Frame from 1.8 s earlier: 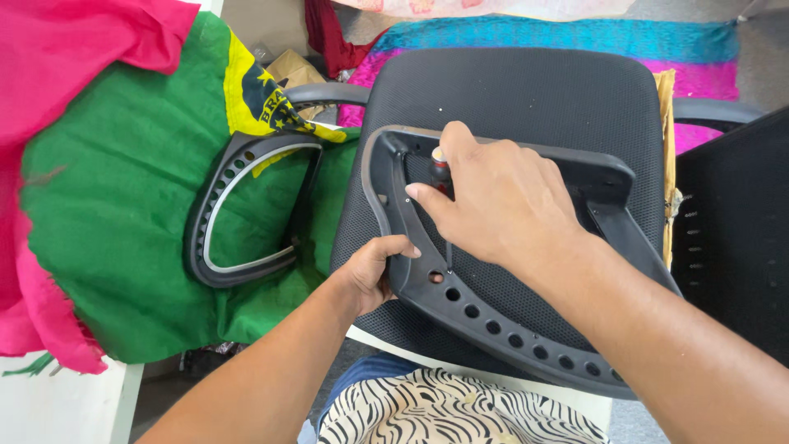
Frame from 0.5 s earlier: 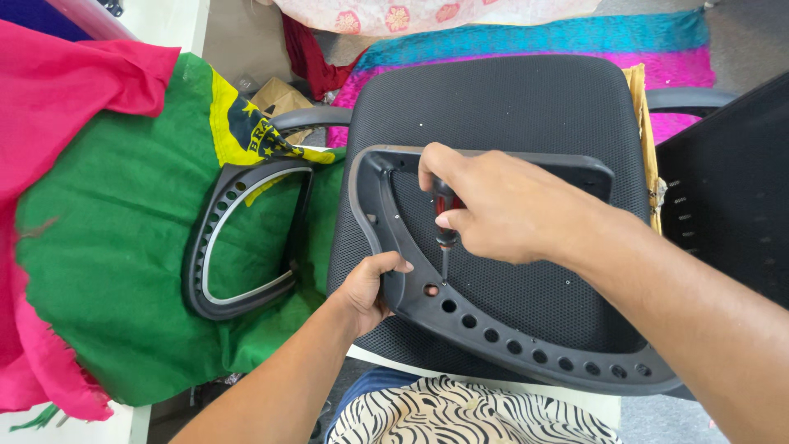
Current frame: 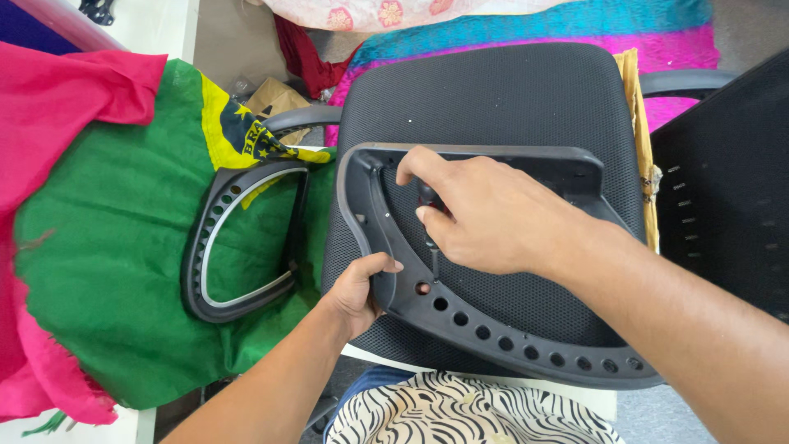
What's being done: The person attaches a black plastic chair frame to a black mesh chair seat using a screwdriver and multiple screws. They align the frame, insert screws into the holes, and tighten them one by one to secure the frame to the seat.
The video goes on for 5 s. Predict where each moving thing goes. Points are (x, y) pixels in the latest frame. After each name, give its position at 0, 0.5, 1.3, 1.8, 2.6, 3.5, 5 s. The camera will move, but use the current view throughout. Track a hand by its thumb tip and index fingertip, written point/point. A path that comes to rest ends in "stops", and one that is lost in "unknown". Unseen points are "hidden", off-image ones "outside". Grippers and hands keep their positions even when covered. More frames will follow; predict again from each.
black plastic armrest frame: (461, 308) (465, 305) (477, 310) (476, 311) (475, 318) (472, 315) (450, 306)
red and black screwdriver: (430, 216) (447, 224) (445, 236) (444, 248) (466, 262) (428, 257) (439, 231)
left hand: (396, 266)/(415, 263) (394, 260)/(421, 259) (408, 267)/(435, 266) (410, 264)/(429, 263) (410, 269)/(431, 272) (411, 266)/(431, 269) (398, 274)/(417, 273)
right hand: (416, 214)/(412, 179) (448, 227)/(438, 186) (437, 234)/(447, 201) (442, 255)/(443, 218) (463, 254)/(469, 229) (416, 255)/(436, 226) (430, 225)/(448, 198)

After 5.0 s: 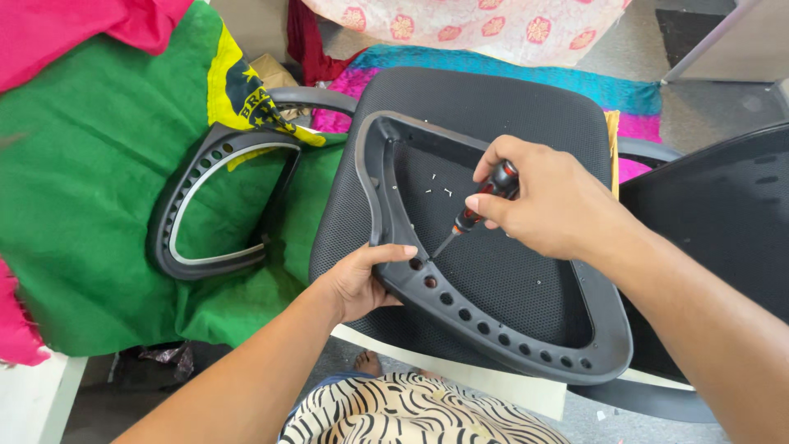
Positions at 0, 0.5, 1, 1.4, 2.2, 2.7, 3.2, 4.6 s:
red and black screwdriver: (472, 212) (459, 225) (459, 219) (453, 217) (458, 212) (440, 221) stops
left hand: (409, 250)/(421, 255) (402, 266)/(410, 262) (399, 261)/(408, 267) stops
right hand: (469, 204)/(486, 185) (452, 223)/(470, 197) (459, 208)/(476, 188) (439, 190)/(482, 186) (458, 195)/(493, 202) (447, 217)/(476, 202) (446, 205)/(473, 199) (443, 232)/(454, 209)

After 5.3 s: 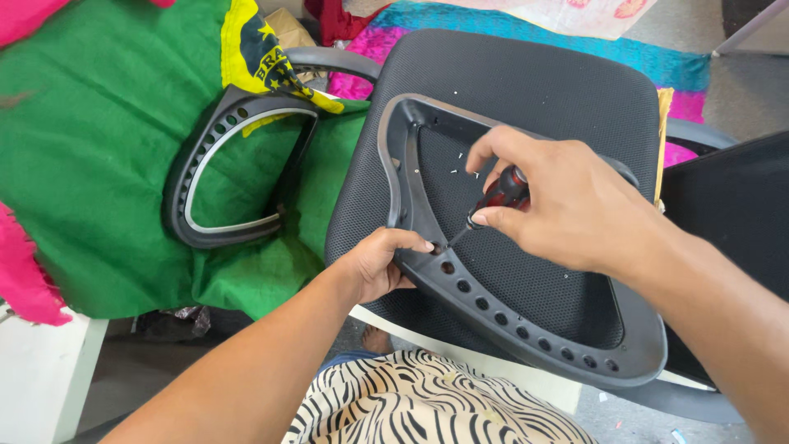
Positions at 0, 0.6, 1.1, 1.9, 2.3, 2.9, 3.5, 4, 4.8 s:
black plastic armrest frame: (467, 277) (465, 270) (446, 242) (426, 223) (431, 221) (433, 228) (435, 225) (424, 203) (419, 202)
red and black screwdriver: (487, 207) (557, 191) (536, 218) (492, 231) stops
small silver screw: (482, 174) (482, 174) (482, 174) (482, 174) (471, 165) (471, 204) (470, 260) (462, 260) (450, 263)
left hand: (425, 247)/(439, 248) (427, 241)/(433, 234) (405, 211)/(405, 199) (413, 209)/(397, 191) (417, 211)/(403, 197) (423, 205)/(399, 183) (438, 218)/(402, 194) (432, 216)/(402, 195) (431, 220)/(399, 196)
right hand: (479, 219)/(489, 174) (592, 147)/(599, 175) (568, 221)/(578, 220) (496, 181)/(495, 175) (475, 156)/(478, 154) (476, 243)/(477, 241) (465, 232)/(463, 229) (458, 236)/(456, 229) (459, 244)/(454, 233)

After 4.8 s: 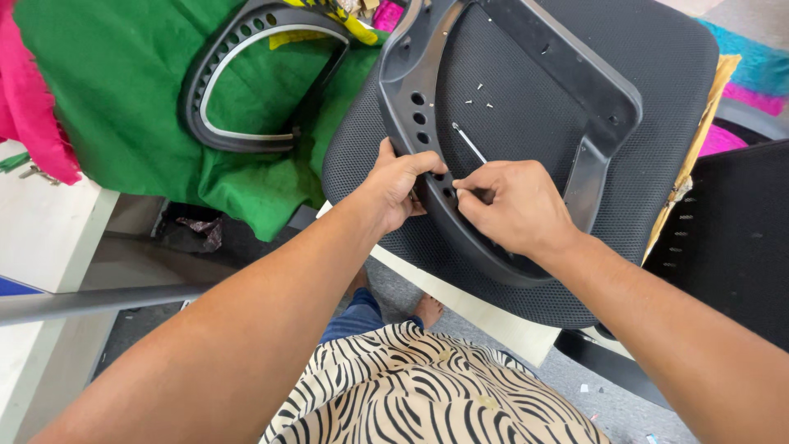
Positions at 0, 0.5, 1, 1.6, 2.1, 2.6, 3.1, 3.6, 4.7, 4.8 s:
black plastic armrest frame: (434, 148) (434, 150) (433, 153) (427, 160) (419, 162) (424, 163) (430, 168) stops
red and black screwdriver: (480, 155) (503, 174) (544, 157) (553, 126) (537, 156) (541, 163) (543, 162) (545, 174) (570, 151) (561, 154)
left hand: (443, 167)/(414, 140) (442, 171)/(413, 140) (437, 168)/(409, 142) (435, 180)/(406, 151) (427, 182)/(403, 152) (431, 182)/(409, 154) (439, 186)/(414, 159) (443, 186)/(417, 161) (442, 184)/(423, 156) (442, 184)/(421, 156)
right hand: (468, 195)/(465, 184) (501, 193)/(513, 169) (557, 145)/(539, 139) (582, 116)/(585, 103) (591, 121)/(581, 140) (593, 125)/(582, 147) (600, 118)/(590, 139) (607, 127)/(595, 151) (604, 103)/(619, 105) (594, 105)/(611, 107)

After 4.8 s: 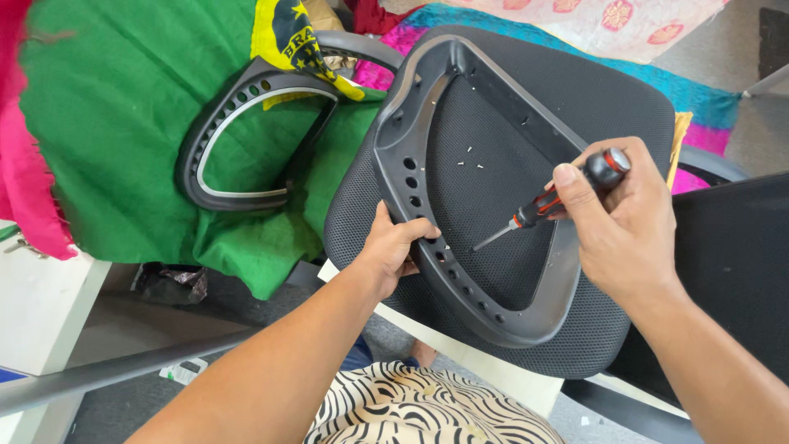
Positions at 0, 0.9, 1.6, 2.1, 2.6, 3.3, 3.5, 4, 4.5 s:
red and black screwdriver: (542, 207) (526, 196) (511, 185) (507, 189) (498, 188) (493, 184) (495, 191) (491, 188) (498, 187)
right hand: (567, 165)/(582, 165) (547, 161)/(564, 155) (520, 152)/(543, 141) (522, 163)/(570, 177) (514, 167)/(550, 169) (497, 183)/(508, 144) (507, 179)/(547, 166) (498, 161)/(533, 162) (498, 182)/(513, 144)

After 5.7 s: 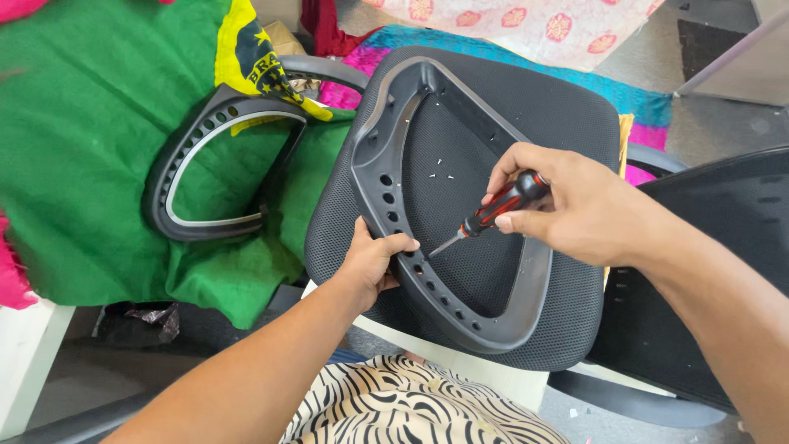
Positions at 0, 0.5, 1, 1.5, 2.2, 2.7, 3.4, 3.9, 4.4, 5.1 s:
black plastic armrest frame: (406, 228) (406, 230) (406, 228) (405, 228) (402, 226) (400, 223) (402, 222) (409, 222) (407, 204) (398, 185)
red and black screwdriver: (488, 215) (486, 221) (486, 211) (472, 205) (465, 199) (467, 197) (482, 199) (572, 151) (496, 226) (464, 202)
left hand: (414, 244)/(389, 219) (413, 245)/(388, 220) (415, 245)/(388, 218) (414, 244)/(389, 218) (413, 242)/(390, 218) (412, 241)/(388, 214) (411, 239)/(389, 216) (406, 228)/(381, 201) (394, 193)/(395, 209) (397, 198)/(375, 177)
right hand: (503, 224)/(497, 194) (499, 233)/(494, 211) (488, 192)/(516, 200) (464, 198)/(498, 191) (459, 183)/(498, 177) (461, 187)/(488, 174) (480, 181)/(499, 166) (636, 111)/(636, 126) (505, 236)/(530, 223) (472, 223)/(473, 212)

